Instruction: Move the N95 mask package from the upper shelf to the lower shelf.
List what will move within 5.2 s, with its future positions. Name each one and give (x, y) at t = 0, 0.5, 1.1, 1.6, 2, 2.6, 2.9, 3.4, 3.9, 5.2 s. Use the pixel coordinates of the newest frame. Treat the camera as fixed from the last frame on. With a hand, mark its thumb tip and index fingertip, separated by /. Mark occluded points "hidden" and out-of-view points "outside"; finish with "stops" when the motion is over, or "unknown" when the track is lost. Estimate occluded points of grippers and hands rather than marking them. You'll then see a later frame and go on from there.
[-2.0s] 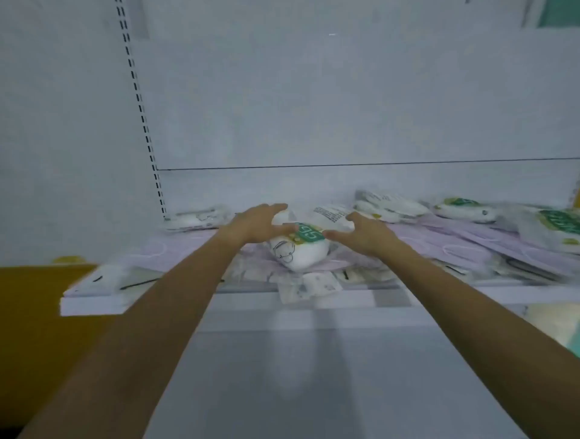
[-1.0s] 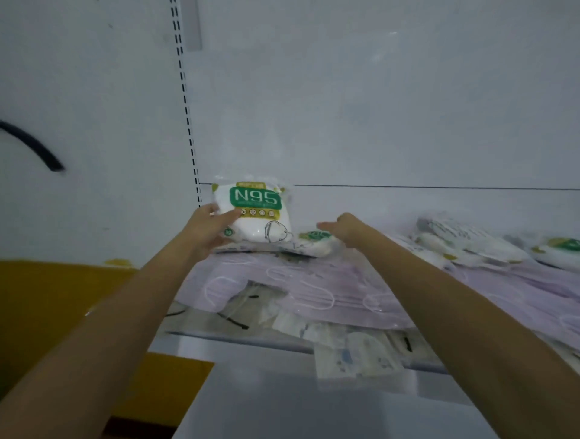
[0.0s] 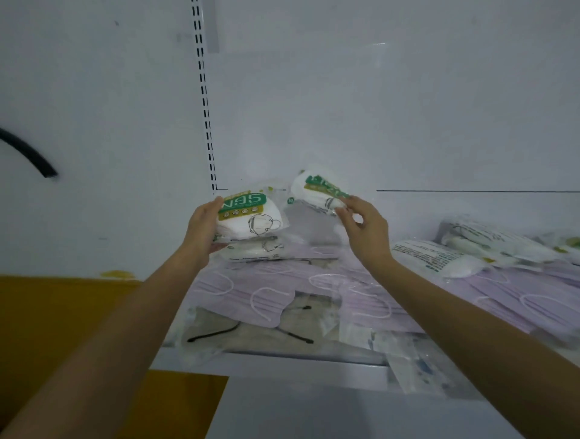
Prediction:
N95 mask package: (319, 192) (207, 231) (172, 234) hidden hidden hidden hidden hidden hidden hidden
N95 mask package: (254, 250) (254, 250) (259, 218) (311, 218) (357, 241) (372, 247) (346, 255) hidden hidden hidden
N95 mask package: (435, 259) (435, 259) (435, 259) (435, 259) (435, 259) (433, 188) (391, 224) (367, 243) (382, 250) outside
left hand: (219, 197)/(220, 204) (191, 227)/(181, 218) (160, 227)/(149, 223) (287, 198)/(302, 206) (342, 234)/(304, 215) (350, 239)/(310, 202) (339, 242)/(302, 205) (326, 217)/(292, 214) (350, 240)/(334, 210) outside
right hand: (340, 205)/(340, 195) (260, 229)/(267, 213) (275, 228)/(278, 209) (325, 252)/(324, 220) (425, 269)/(429, 234) (460, 186)/(440, 193) (430, 204)/(398, 222) (378, 247)/(370, 244) (396, 250)/(377, 236) outside

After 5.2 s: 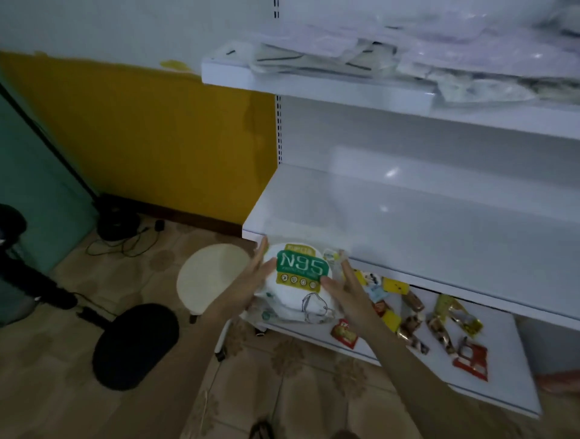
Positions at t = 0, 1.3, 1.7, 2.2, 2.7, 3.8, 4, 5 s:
N95 mask package: (299, 279) (306, 190) (307, 162) (308, 159) (333, 172) stops
left hand: (279, 258)/(266, 235) (309, 222)/(299, 185) (303, 181)/(297, 153) (303, 195)/(298, 159) (306, 185)/(297, 148) outside outside outside
right hand: (319, 277)/(335, 247) (312, 224)/(330, 193) (307, 186)/(323, 162) (315, 194)/(325, 163) (317, 190)/(337, 158) outside outside outside

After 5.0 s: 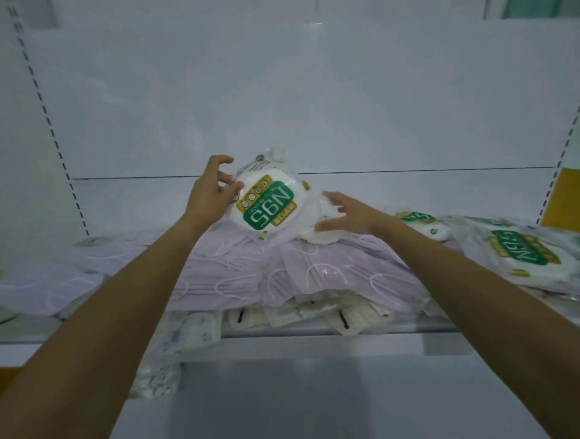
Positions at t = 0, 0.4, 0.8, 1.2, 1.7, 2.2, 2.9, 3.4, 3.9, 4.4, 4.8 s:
N95 mask package: (267, 200) (233, 215) (230, 244) (227, 259) (235, 211) hidden hidden hidden hidden hidden hidden
N95 mask package: (324, 231) (309, 230) (313, 231) (312, 231) (332, 206) (314, 211) (419, 189) (457, 221) (445, 233) hidden hidden
N95 mask package: (524, 253) (524, 253) (524, 253) (524, 253) (524, 253) (524, 253) (524, 253) (546, 257) (548, 229) (496, 212) (518, 234)
left hand: (241, 180)/(234, 160) (203, 205)/(220, 188) (200, 193)/(180, 181) (239, 247)/(225, 214) (235, 194)/(215, 165) (310, 188)/(311, 168) (431, 178)/(403, 130) (439, 221)/(422, 180) (429, 230)/(417, 198) (493, 212)/(428, 200) (491, 229)/(445, 180)
right hand: (314, 226)/(319, 195) (307, 247)/(310, 224) (314, 227)/(321, 240) (315, 253)/(308, 226) (332, 174)/(329, 169) (291, 156)/(290, 150) (433, 186)/(449, 148) (523, 238)/(499, 205) (538, 229)/(524, 201) (508, 231)/(510, 182) outside

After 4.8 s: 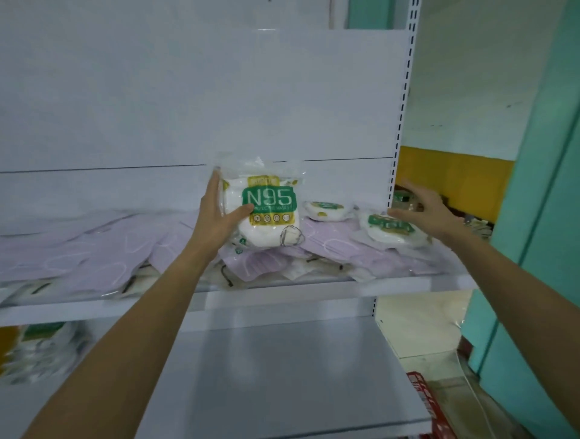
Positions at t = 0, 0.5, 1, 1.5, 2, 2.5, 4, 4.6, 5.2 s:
N95 mask package: (266, 210) (326, 203) (327, 202) outside outside (30, 424) (85, 341) stops
left hand: (251, 207)/(220, 168) (305, 199)/(280, 161) (301, 201)/(263, 157) outside outside outside (80, 361)/(83, 334) (12, 408)/(16, 378) outside/(24, 390)
right hand: (379, 206)/(394, 179) (402, 245)/(392, 223) (339, 198)/(330, 157) outside outside (55, 417)/(94, 385) (92, 359)/(121, 330) (48, 417)/(70, 371) outside/(50, 407)

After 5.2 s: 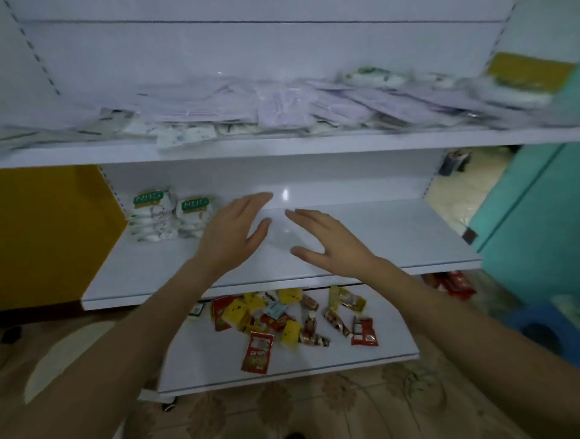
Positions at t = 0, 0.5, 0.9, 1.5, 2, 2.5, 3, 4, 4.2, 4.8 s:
N95 mask package: (515, 92) (515, 92) (515, 92) (526, 81) (503, 46) outside (440, 24) (431, 32) hidden hidden
N95 mask package: (437, 81) (437, 81) (437, 81) (437, 81) (437, 81) (437, 81) (437, 81) (471, 8) (451, 11) (399, 33)
left hand: (268, 218)/(267, 197) (485, 108)/(472, 88) (510, 93)/(509, 75) (514, 80)/(502, 51) (522, 30)/outside outside (434, 22)/outside (438, 1)/outside (447, 16)/(435, 3) (400, 28)/outside
right hand: (292, 247)/(287, 210) (535, 139)/(538, 101) outside (539, 84)/(550, 58) (513, 37)/outside (489, 17)/outside (457, 30)/(457, 19) (471, 15)/(488, 5) (453, 17)/(453, 23) (407, 19)/outside

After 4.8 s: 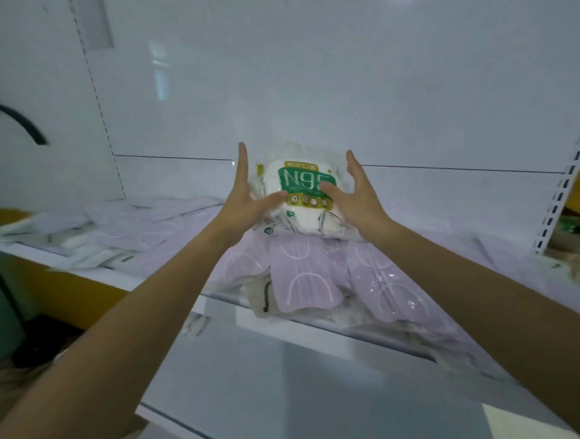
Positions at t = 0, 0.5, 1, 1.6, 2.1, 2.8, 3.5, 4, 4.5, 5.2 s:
N95 mask package: (303, 193) (245, 213) (249, 190) hidden hidden hidden hidden hidden hidden hidden
N95 mask package: hidden (343, 219) (314, 168) (234, 180) (220, 160) (172, 165) outside outside (93, 356) (132, 326)
left hand: (289, 191)/(246, 146) (224, 210)/(235, 185) (234, 192)/(237, 170) (210, 179)/(174, 133) (204, 162)/(196, 134) (159, 170)/(146, 145) outside outside (78, 346)/(84, 348) (125, 319)/(131, 306)
right hand: (323, 178)/(349, 148) (344, 224)/(365, 205) (315, 178)/(349, 153) (236, 174)/(289, 160) (236, 144)/(272, 142) (209, 152)/(223, 153) outside outside/(21, 393) (80, 353)/(107, 347) (134, 321)/(156, 317)

